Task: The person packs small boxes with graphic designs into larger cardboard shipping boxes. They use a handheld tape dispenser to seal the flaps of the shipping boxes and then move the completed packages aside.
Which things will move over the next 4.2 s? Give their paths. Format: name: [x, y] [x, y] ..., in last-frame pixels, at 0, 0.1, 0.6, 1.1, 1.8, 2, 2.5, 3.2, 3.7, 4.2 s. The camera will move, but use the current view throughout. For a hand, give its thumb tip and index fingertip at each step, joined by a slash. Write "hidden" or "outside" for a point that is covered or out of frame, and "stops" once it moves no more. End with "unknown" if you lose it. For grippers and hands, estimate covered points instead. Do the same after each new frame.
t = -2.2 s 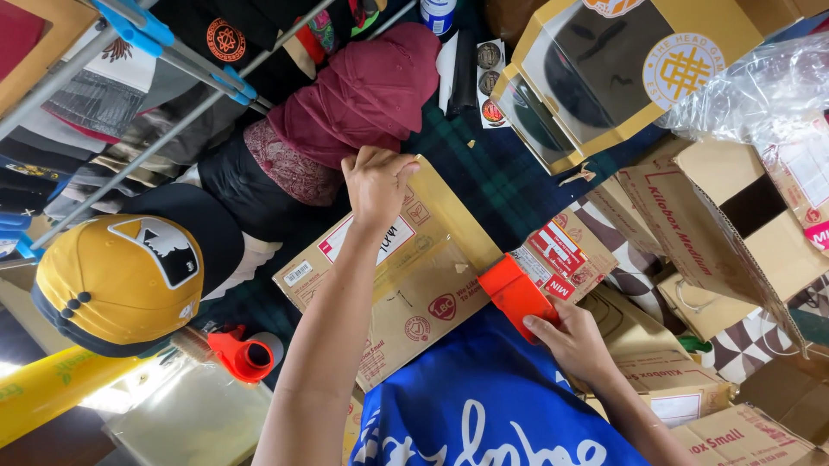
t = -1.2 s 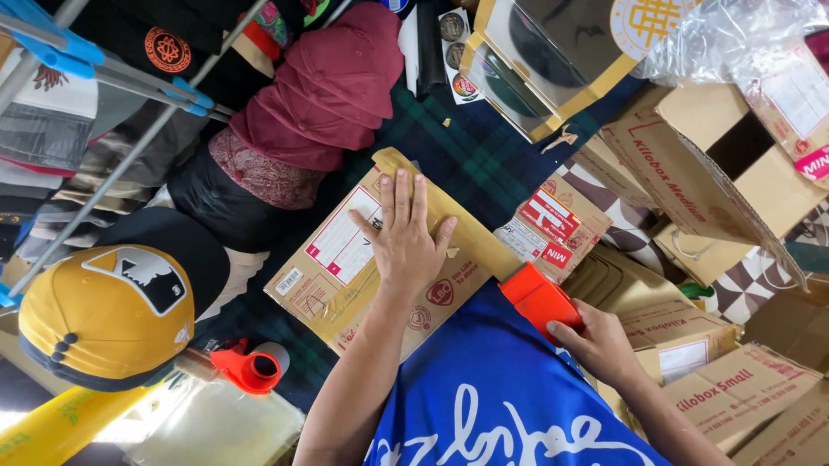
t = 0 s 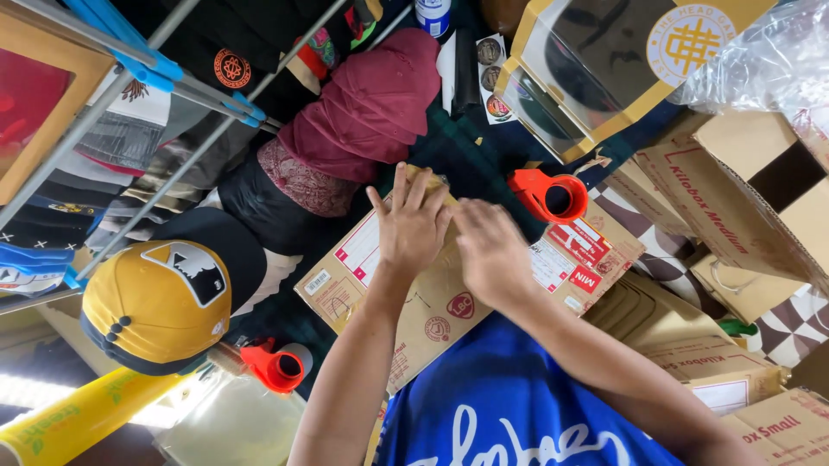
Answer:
small cardboard shipping box with white label: [408, 282] [408, 283] [407, 283] [393, 259] [399, 287] [393, 292] [408, 284] stops
red tape dispenser with brown tape: [549, 195] [549, 195] [549, 195] [549, 195] [549, 195] [549, 195] [534, 200] [542, 305] stops
left hand: [449, 209]/[445, 191] [446, 204]/[442, 190] [448, 193]/[422, 169] [346, 291]/[256, 248] [383, 382]/[371, 363] [365, 375]/[318, 365] [474, 254]/[462, 216] [404, 169]/[405, 172] [413, 173]/[413, 168] [420, 175]/[418, 170]
right hand: [459, 231]/[452, 209] [450, 243]/[449, 204] [502, 275]/[503, 250] [504, 253]/[561, 181] [338, 327]/[308, 308] [452, 237]/[454, 222] [529, 226]/[548, 227] [556, 330]/[553, 306] [556, 324]/[561, 327] [557, 323]/[564, 327]

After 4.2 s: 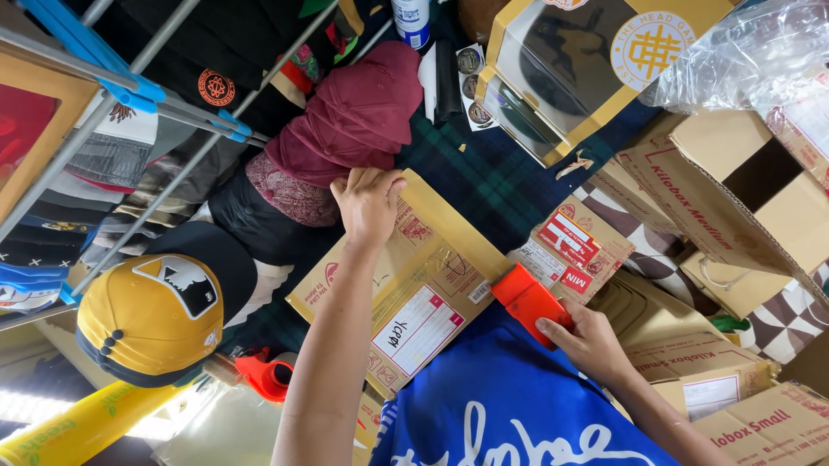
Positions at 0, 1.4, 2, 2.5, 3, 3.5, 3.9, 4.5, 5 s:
small cardboard shipping box with white label: [399, 283] [402, 277] [398, 276] [398, 278] [398, 281] [397, 288] [380, 290] [386, 289] [384, 301]
red tape dispenser with brown tape: [531, 304] [548, 315] [570, 318] [540, 202] [530, 193] stops
left hand: [403, 180]/[400, 175] [479, 248]/[428, 198] [478, 247]/[425, 199] [473, 247]/[421, 199] [422, 209]/[424, 188] [428, 189]/[409, 182] [362, 234]/[327, 204] [363, 308]/[313, 299] [319, 328]/[318, 308]
right hand: [541, 320]/[550, 324] [547, 335]/[570, 335] [549, 336]/[573, 340] [529, 230]/[541, 217] [429, 246]/[424, 205] [504, 284]/[500, 255] [482, 269]/[477, 227] [376, 262]/[368, 200] [399, 243]/[389, 181]

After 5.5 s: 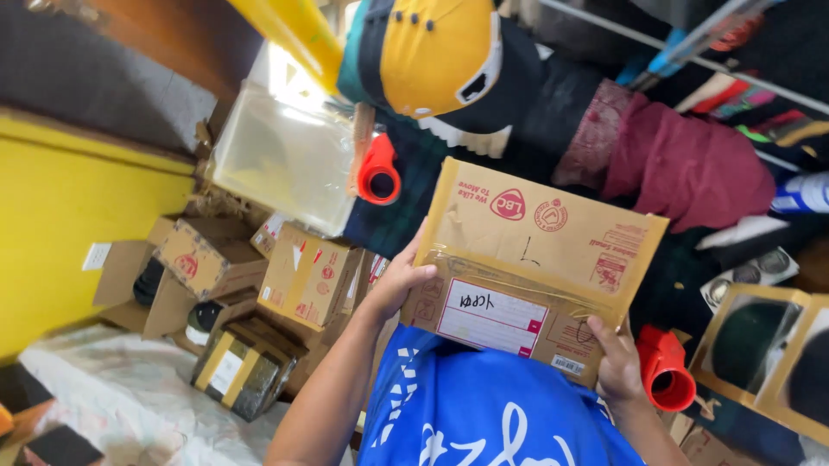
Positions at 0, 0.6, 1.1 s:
small cardboard shipping box with white label: [528, 269] [208, 316] [252, 313]
left hand: [437, 269]/[431, 215] [210, 389]/[202, 374] [238, 361]/[257, 361]
right hand: [595, 319]/[602, 293] [282, 307]/[259, 246] [309, 295]/[298, 261]

